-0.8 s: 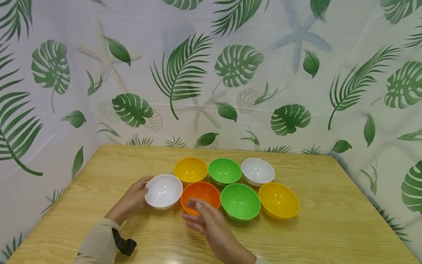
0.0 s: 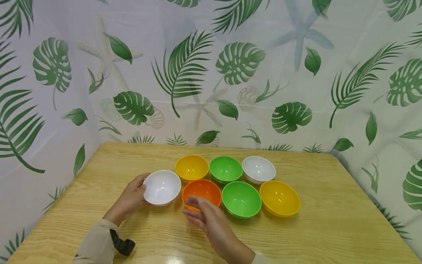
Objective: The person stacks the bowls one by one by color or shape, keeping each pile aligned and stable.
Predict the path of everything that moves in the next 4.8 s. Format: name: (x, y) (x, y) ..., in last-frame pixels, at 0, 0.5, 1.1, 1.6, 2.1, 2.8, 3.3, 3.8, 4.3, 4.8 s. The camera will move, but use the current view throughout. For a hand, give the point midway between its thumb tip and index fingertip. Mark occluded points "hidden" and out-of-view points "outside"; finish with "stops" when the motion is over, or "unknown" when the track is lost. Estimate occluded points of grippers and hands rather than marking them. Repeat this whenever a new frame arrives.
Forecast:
white plastic bowl: (162, 188) (161, 185) (169, 184) (179, 185) (189, 187) (200, 192) (209, 198) (220, 207) (223, 218) (226, 226)
left hand: (160, 176) (158, 173) (167, 173) (174, 175) (183, 182) (193, 188) (201, 192) (212, 197) (216, 209) (217, 218)
right hand: (201, 191) (196, 191) (197, 192) (200, 189) (209, 186) (220, 189) (227, 196) (237, 203) (241, 212) (242, 221)

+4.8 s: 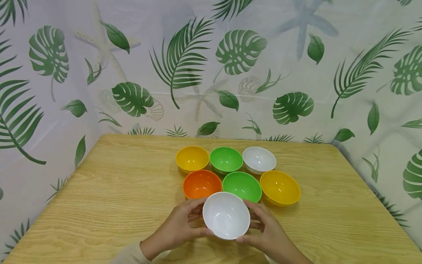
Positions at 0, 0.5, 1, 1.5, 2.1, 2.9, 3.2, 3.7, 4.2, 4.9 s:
white plastic bowl: (226, 216) (226, 224) (225, 226) (225, 225) (224, 226) (228, 227) stops
left hand: (218, 208) (220, 216) (218, 217) (218, 217) (218, 217) (221, 197) (228, 182) (236, 167) (239, 161) (242, 161)
right hand: (243, 211) (242, 218) (241, 219) (241, 219) (241, 219) (252, 210) (258, 200) (279, 171) (285, 154) (282, 147)

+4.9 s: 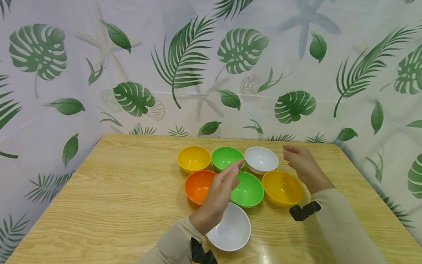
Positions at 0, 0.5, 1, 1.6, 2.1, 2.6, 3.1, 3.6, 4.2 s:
white plastic bowl: (261, 160) (261, 160) (261, 160) (262, 153) (262, 156) (263, 158) (265, 149) (260, 152) (249, 161)
left hand: (245, 161) (246, 163) (247, 165) (250, 159) (250, 163) (248, 169) (246, 169) (239, 163) (229, 159)

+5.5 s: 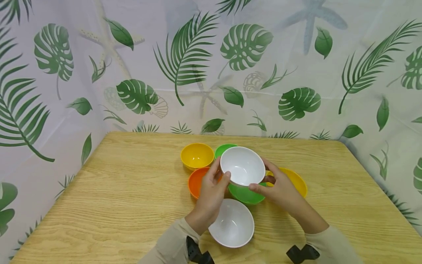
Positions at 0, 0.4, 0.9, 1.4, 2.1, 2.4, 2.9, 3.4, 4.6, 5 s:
white plastic bowl: (243, 166) (246, 167) (248, 175) (244, 188) (235, 210) (233, 216) (231, 221) stops
left hand: (231, 160) (234, 162) (236, 169) (233, 179) (226, 202) (225, 207) (223, 213) (222, 214) (223, 211) (221, 203)
right hand: (257, 167) (260, 167) (262, 173) (259, 186) (250, 206) (248, 212) (245, 216) (243, 216) (245, 212) (245, 197)

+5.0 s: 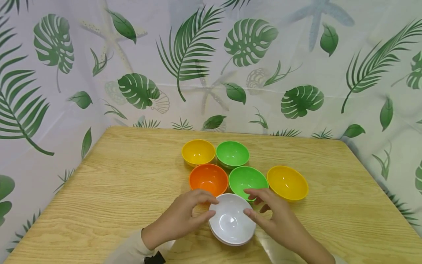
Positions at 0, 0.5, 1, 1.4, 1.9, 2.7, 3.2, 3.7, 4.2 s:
left hand: (223, 201) (211, 173) (196, 158) (196, 165) (202, 171) (202, 172) (201, 171) (200, 167) (200, 166)
right hand: (247, 195) (240, 181) (244, 168) (244, 166) (246, 164) (244, 168) (244, 170) (242, 170) (239, 171)

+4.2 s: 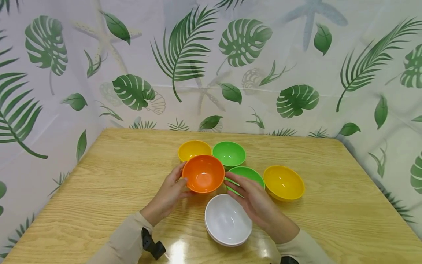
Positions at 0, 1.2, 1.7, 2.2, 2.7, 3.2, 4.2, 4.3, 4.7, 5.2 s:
orange plastic bowl: (203, 174) (222, 173) (229, 184) (230, 201) (230, 210) (230, 215) stops
left hand: (196, 166) (212, 170) (219, 178) (220, 191) (221, 202) (221, 206) (221, 208) unknown
right hand: (235, 171) (239, 174) (246, 182) (245, 198) (244, 206) (244, 209) (243, 211) (244, 210) (244, 210) (246, 208)

